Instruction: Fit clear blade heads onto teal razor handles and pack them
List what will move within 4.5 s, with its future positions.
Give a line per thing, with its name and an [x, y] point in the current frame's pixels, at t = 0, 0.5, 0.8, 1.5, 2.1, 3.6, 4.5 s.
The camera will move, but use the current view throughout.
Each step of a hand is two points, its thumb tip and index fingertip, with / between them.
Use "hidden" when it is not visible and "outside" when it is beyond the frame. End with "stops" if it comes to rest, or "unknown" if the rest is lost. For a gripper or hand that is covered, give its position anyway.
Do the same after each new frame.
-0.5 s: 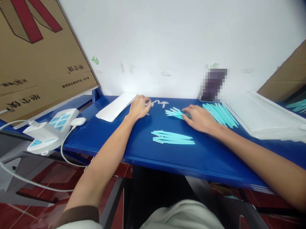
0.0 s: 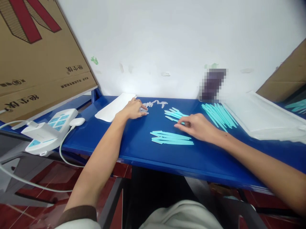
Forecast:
bunch of teal razor handles: [171, 135] [169, 135] [171, 135] [173, 132] [180, 107] [181, 112] [180, 115]
clear blade heads: hidden [153, 111] [160, 115] [157, 114] [159, 104] [164, 104] [168, 110]
left hand: [147, 114]/[147, 111] [151, 113]/[154, 113] [159, 118]/[162, 113] [158, 116]/[159, 116] [161, 108]/[160, 102] [165, 106]/[163, 104] [171, 111]/[170, 109]
right hand: [175, 125]/[179, 127] [171, 137]/[173, 135] [175, 138]/[177, 137] [176, 136]/[183, 136] [185, 113]/[186, 113] [185, 114]/[185, 116] [182, 117]/[180, 119]

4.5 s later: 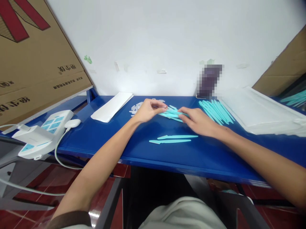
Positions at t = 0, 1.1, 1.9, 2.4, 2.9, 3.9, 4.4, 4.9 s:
pair of teal razor handles: [173, 139] [173, 139] [173, 139] [173, 139] [171, 139] [177, 151] [171, 148] [180, 150]
clear blade heads: [165, 108] [163, 104] [162, 102] hidden hidden hidden hidden hidden
left hand: [168, 109]/[167, 108] [167, 104]/[161, 105] [163, 100]/[163, 105] [152, 97]/[155, 103] [141, 103]/[142, 103] [153, 112]/[156, 112] [155, 112]/[153, 105] [154, 115]/[159, 113]
right hand: [179, 115]/[177, 117] [182, 109]/[180, 111] [181, 110]/[180, 112] [184, 110]/[183, 109] [174, 136]/[176, 133] [186, 152]/[190, 149] [175, 150]/[180, 148] [186, 152]/[189, 150]

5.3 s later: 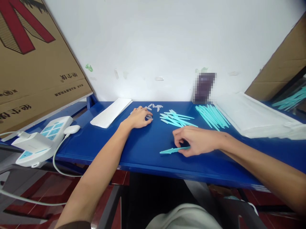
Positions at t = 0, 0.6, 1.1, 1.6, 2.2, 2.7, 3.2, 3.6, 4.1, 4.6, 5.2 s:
pair of teal razor handles: [177, 149] [177, 115] [179, 108] [178, 108] [183, 109] [190, 109] [180, 115] [179, 116] [179, 117] [178, 110] [177, 113]
clear blade heads: [150, 118] [158, 124] [165, 124] [166, 116] [172, 120] [171, 119] [172, 119] [172, 120] [172, 118] [163, 108] [162, 107]
left hand: [152, 120]/[153, 117] [159, 126]/[159, 124] [168, 128]/[165, 128] [170, 117]/[166, 122] [174, 121]/[174, 124] [173, 122]/[169, 118] [174, 120]/[172, 118] [175, 121]/[173, 121] [175, 121]/[176, 121] [168, 111]/[166, 109] [163, 110]/[161, 107]
right hand: [180, 153]/[182, 151] [179, 120]/[181, 121] [181, 114]/[182, 115] [179, 112]/[180, 119] [176, 114]/[178, 118] [177, 114]/[179, 115] [171, 122]/[172, 125] [169, 123]/[171, 127] [169, 122]/[179, 128] [177, 115]/[178, 116] [178, 115]/[179, 119]

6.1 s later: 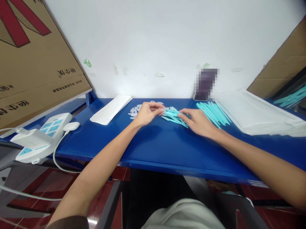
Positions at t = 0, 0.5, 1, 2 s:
left hand: [166, 111]/[164, 109] [165, 111]/[165, 110] [169, 114]/[170, 113] [154, 104]/[155, 107]

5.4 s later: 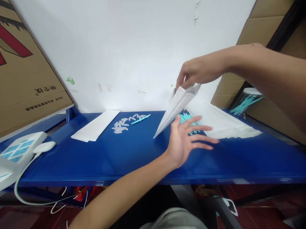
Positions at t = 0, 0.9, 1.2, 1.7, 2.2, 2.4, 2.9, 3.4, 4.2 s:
white packaging pouch: hidden [171, 139] [173, 150] [181, 153] [190, 151] [182, 136] [199, 111] [216, 118] [203, 121]
single teal razor: [141, 119] [148, 120] [152, 117] [202, 138] [210, 149] hidden hidden hidden hidden
left hand: [178, 113]/[201, 117] [151, 120]/[152, 121] [149, 118]/[154, 117] [178, 149]/[183, 124] [175, 156]/[175, 137] [170, 147]/[175, 128] [199, 123]/[200, 105] [147, 114]/[148, 113] [140, 120]/[134, 128]

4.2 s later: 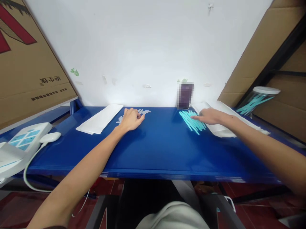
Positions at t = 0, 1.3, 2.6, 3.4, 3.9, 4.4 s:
large bunch of teal razor handles: [192, 121] [186, 120] [158, 128] [160, 130] stops
small bunch of teal razor handles: hidden hidden hidden [175, 123] [187, 122] [191, 119]
left hand: [145, 114]/[139, 123] [135, 110]/[133, 116] [142, 115]/[141, 118] [139, 113]/[140, 117] [137, 114]/[137, 115] [137, 114]/[137, 115]
right hand: [190, 116]/[200, 119] [180, 123]/[191, 124] [162, 128]/[159, 127] [173, 124]/[173, 125] [186, 115]/[191, 113] [187, 120]/[194, 118]

